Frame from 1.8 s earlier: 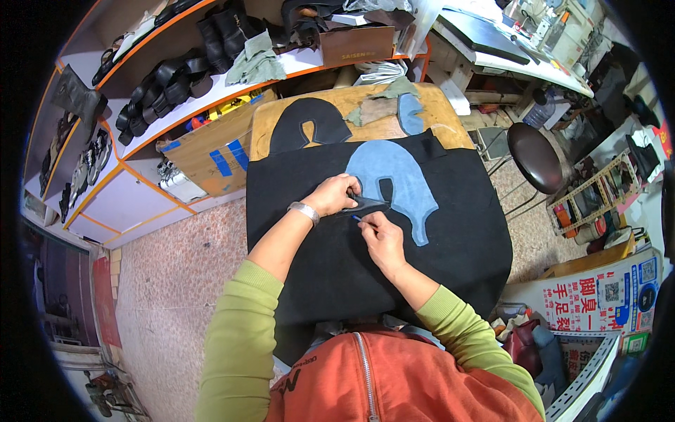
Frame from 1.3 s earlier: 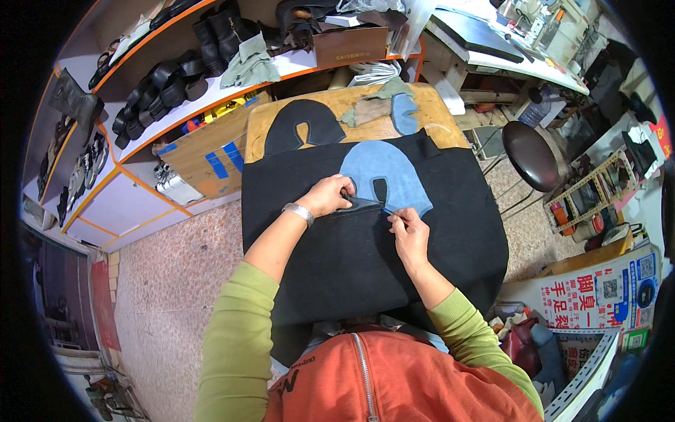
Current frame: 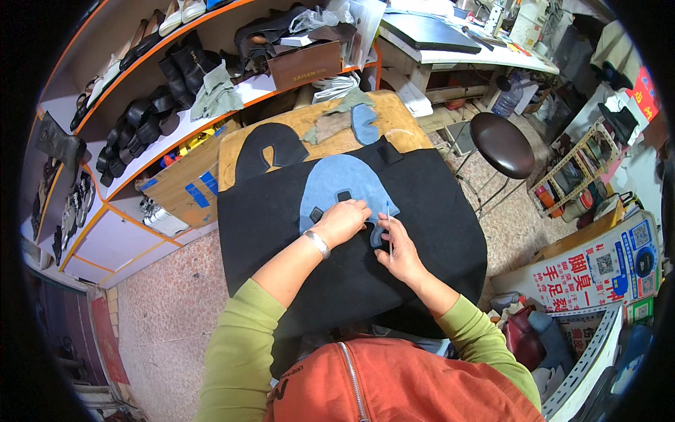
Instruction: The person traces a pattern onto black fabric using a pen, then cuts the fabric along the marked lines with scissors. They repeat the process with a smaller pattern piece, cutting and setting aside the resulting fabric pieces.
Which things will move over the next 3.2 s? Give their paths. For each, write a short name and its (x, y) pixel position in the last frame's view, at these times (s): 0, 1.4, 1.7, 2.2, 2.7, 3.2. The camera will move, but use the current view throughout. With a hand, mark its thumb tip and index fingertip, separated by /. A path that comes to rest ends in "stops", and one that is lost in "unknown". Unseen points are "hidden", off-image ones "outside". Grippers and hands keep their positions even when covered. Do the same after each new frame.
thin blue-tipped pen: (390, 230) (367, 235) (403, 202) (394, 191) (429, 191) (362, 227)
left hand: (360, 228)/(366, 215) (362, 218)/(358, 209) (362, 218)/(358, 209) (369, 218)/(363, 208) stops
right hand: (379, 251)/(378, 222) (370, 239)/(368, 234) (390, 221)/(392, 211) (383, 213)/(385, 204) (429, 194)/(425, 187) (367, 231)/(367, 230)

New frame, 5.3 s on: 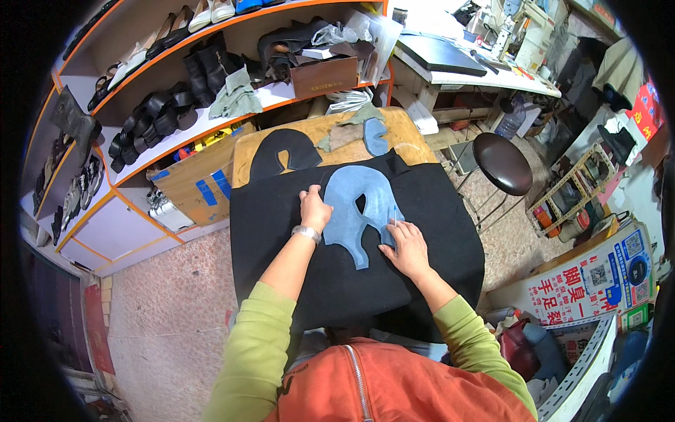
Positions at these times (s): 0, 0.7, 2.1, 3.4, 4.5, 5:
large blue U-shaped pattern piece: (361, 198) (284, 125) (275, 163) stops
thin blue-tipped pen: (395, 224) (408, 212) (395, 168) (344, 146) stops
left hand: (334, 208)/(320, 190) (261, 135)/(244, 116) unknown
right hand: (382, 247)/(388, 226) (394, 236)/(403, 217) (386, 193)/(391, 173) (378, 209)/(382, 184) (407, 215)/(410, 208) (431, 230)/(434, 226)

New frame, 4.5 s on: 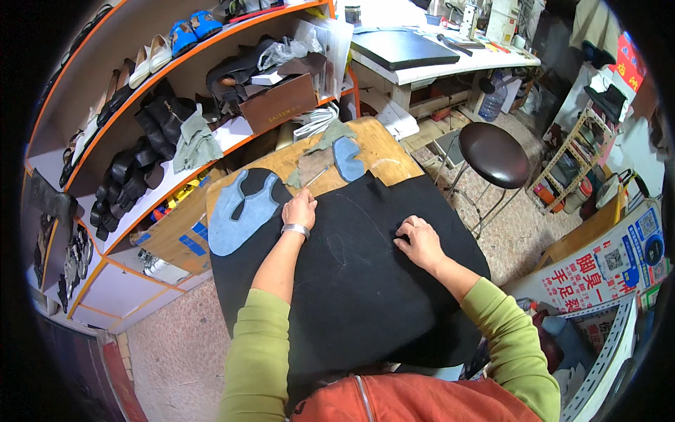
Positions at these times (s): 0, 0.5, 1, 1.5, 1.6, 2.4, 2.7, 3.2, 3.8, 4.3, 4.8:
large black fabric sheet: (348, 279) (350, 275) (354, 277) (355, 276) (356, 277) (354, 275) (369, 280) stops
left hand: (315, 202)/(310, 200) (315, 202)/(310, 197) (313, 204)/(309, 199) (310, 203)/(307, 200) (310, 203)/(307, 200) (311, 205)/(308, 201) (323, 200)/(312, 196) (331, 207)/(324, 192) (429, 98)/(430, 64) (439, 77)/(438, 54) (446, 75)/(441, 59)
right hand: (398, 242)/(400, 234) (428, 253)/(431, 247) (436, 270)/(432, 264) (436, 290)/(434, 285) (433, 300)/(430, 292) (418, 276)/(417, 249) (403, 279)/(403, 252) (404, 300)/(399, 268) (403, 296)/(397, 272) (426, 219)/(417, 206) (501, 59)/(501, 54)

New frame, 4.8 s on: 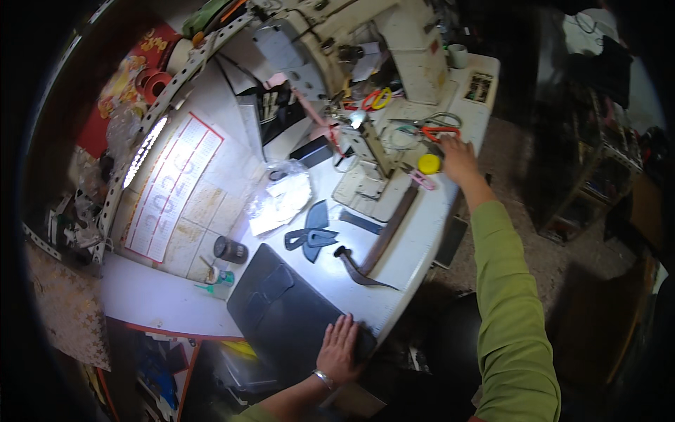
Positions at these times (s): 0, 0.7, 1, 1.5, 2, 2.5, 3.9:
scissors with orange and white handles: (435, 129) (463, 147) (484, 377) outside outside outside outside
left hand: (369, 356)/(355, 321) (371, 353)/(358, 315) (378, 351)/(351, 323) outside outside outside outside
right hand: (450, 154)/(446, 135) (486, 175)/(482, 174) (508, 401)/(500, 400) outside outside outside outside

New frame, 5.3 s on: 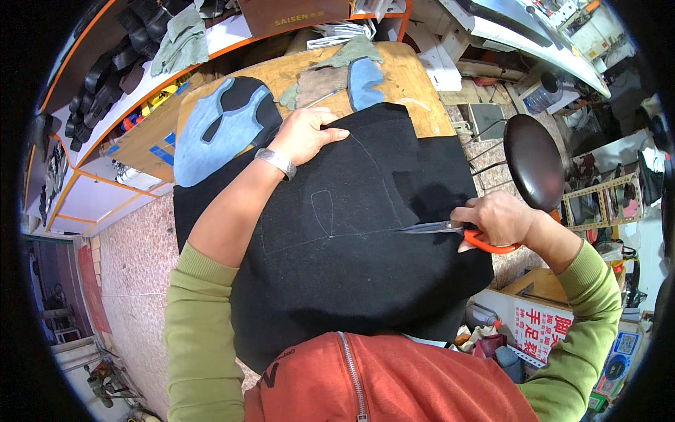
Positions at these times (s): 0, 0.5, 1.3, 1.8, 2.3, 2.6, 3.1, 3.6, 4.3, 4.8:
large black fabric sheet: (343, 232) (341, 232) (340, 233) (337, 235) (336, 238) (335, 236) (335, 236) (332, 236) (330, 242) (323, 237)
scissors with orange and white handles: (456, 227) (438, 233) (419, 232) (395, 235) (364, 233) (368, 232) (344, 238) (342, 238) (328, 253) (324, 269)
left hand: (345, 136)/(324, 131) (347, 133)/(326, 130) (350, 130)/(328, 129) (352, 129)/(339, 126) (354, 129)/(350, 118) (354, 128)/(351, 119) (355, 128)/(352, 118) (354, 125)/(351, 116) (334, 135)/(318, 125) (264, 166)/(257, 142)
right hand: (461, 250)/(460, 224) (442, 257)/(445, 228) (423, 254)/(423, 227) (393, 261)/(399, 228) (369, 261)/(371, 222) (371, 257)/(374, 222) (348, 269)/(355, 229) (344, 266)/(350, 231) (327, 281)/(340, 249) (316, 292)/(337, 264)

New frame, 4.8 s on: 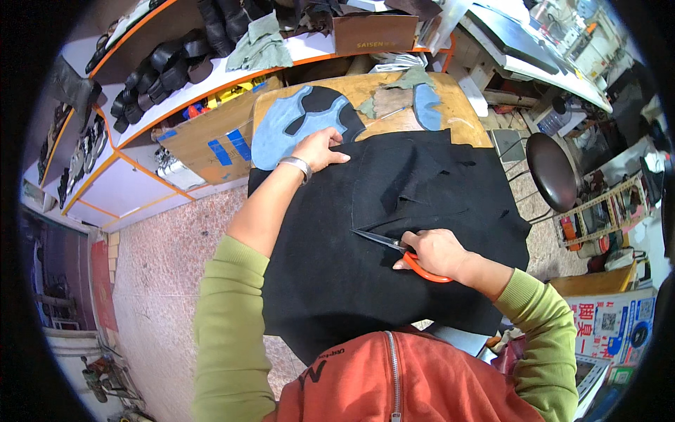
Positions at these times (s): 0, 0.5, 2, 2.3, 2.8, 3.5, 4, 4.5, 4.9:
large black fabric sheet: (385, 232) (387, 231) (388, 237) (389, 236) (390, 235) (391, 235) (392, 236) (395, 239) (401, 241)
scissors with orange and white handles: (402, 248) (397, 243) (389, 256) (392, 254) (376, 234) (373, 217) (378, 220) (374, 206) (372, 192)
left hand: (346, 161)/(337, 142) (350, 146)/(348, 141) (301, 163)/(299, 155) (301, 160)/(300, 153) (304, 150)/(302, 143) (311, 148)/(306, 128) (311, 151)/(304, 125) (323, 155)/(316, 125) (335, 161)/(326, 125)
right hand: (396, 267)/(411, 245) (390, 264)/(404, 238) (377, 274)/(396, 255) (380, 274)/(398, 252) (363, 253)/(385, 230) (359, 235)/(382, 220) (362, 242)/(382, 226) (357, 228)/(379, 211) (353, 214)/(377, 201)

